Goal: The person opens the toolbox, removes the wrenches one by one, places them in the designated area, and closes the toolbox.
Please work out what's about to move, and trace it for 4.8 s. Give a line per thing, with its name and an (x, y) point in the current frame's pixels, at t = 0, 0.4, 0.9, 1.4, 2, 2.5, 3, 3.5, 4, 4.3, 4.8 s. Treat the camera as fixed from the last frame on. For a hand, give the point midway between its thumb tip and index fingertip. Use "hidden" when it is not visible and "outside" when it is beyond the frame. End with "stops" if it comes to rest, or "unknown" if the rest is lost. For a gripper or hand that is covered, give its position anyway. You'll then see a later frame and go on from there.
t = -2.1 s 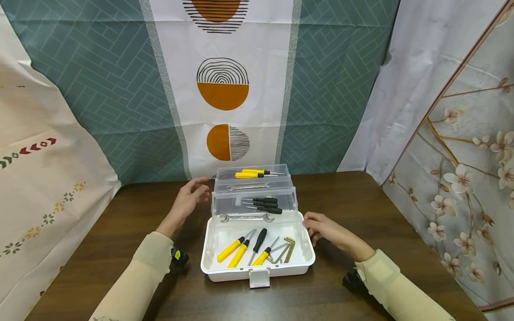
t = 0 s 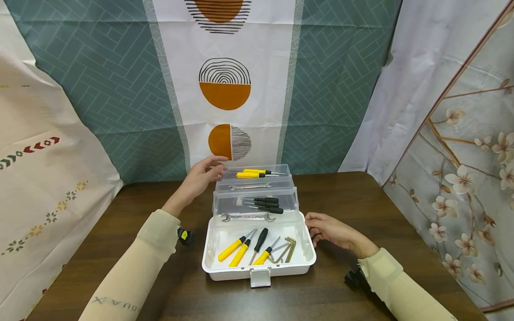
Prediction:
left hand: (223, 164) (233, 167) (243, 171) (249, 176) (249, 181) (251, 185) stops

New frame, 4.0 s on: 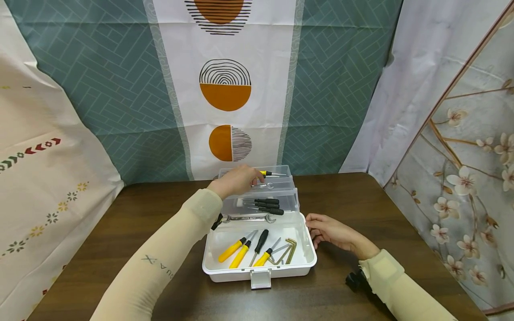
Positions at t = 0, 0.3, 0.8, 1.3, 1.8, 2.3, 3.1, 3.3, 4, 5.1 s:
small silver wrench: (251, 187) (251, 187) (251, 186) (250, 182) (246, 178) (239, 174) (226, 172) (221, 171) (207, 169) (194, 175)
left hand: (253, 185) (252, 185) (253, 187) (252, 183) (248, 178) (242, 176) (229, 173) (223, 171) (209, 168) (196, 175)

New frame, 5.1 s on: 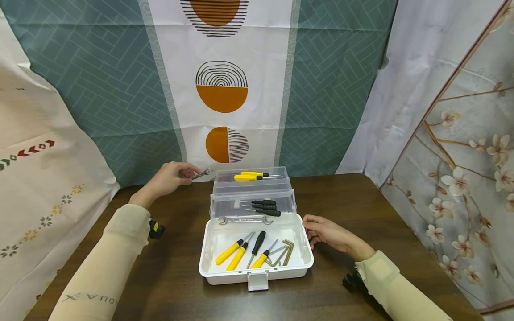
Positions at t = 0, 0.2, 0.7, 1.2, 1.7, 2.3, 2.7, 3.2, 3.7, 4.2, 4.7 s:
small silver wrench: (190, 177) (188, 179) (185, 184) (181, 191) (181, 201) (179, 210) stops
left hand: (192, 177) (191, 178) (187, 184) (180, 192) (181, 201) (177, 210) (177, 212) (177, 212) (183, 203) (189, 195) (195, 190)

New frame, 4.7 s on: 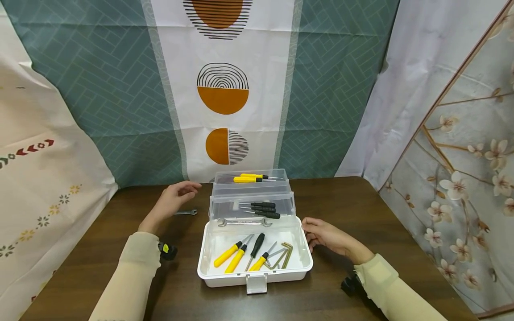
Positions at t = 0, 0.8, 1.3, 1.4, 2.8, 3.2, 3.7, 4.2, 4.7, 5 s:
left hand: (194, 191) (206, 185) (211, 187) (212, 187) (228, 198) (235, 206) (240, 209) (244, 211) (246, 217) (247, 220)

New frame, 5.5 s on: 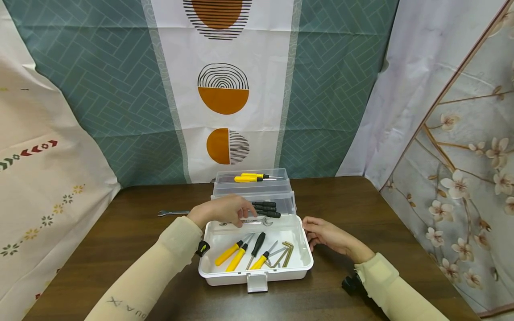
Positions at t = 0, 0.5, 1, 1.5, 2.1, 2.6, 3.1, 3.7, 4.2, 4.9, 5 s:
large silver wrench: (246, 222) (246, 222) (246, 221) (245, 221) (246, 218) (243, 214) (236, 210) (227, 205) (214, 200) (201, 197) (198, 197)
left hand: (246, 224) (247, 225) (247, 224) (246, 224) (247, 221) (245, 216) (237, 214) (227, 206) (216, 202) (201, 198) (199, 198)

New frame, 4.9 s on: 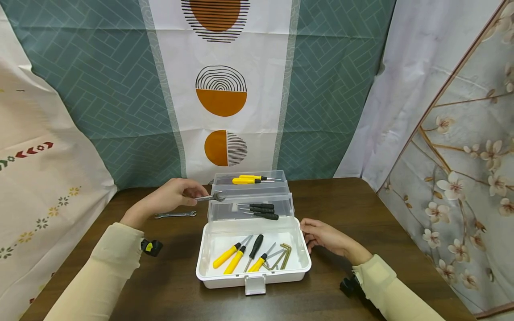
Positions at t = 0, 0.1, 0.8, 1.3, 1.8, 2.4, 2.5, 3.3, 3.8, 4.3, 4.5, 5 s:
large silver wrench: (198, 199) (196, 199) (182, 202) (175, 206) (171, 213) (168, 223) stops
left hand: (199, 200) (197, 200) (183, 204) (176, 208) (171, 214) (167, 224) stops

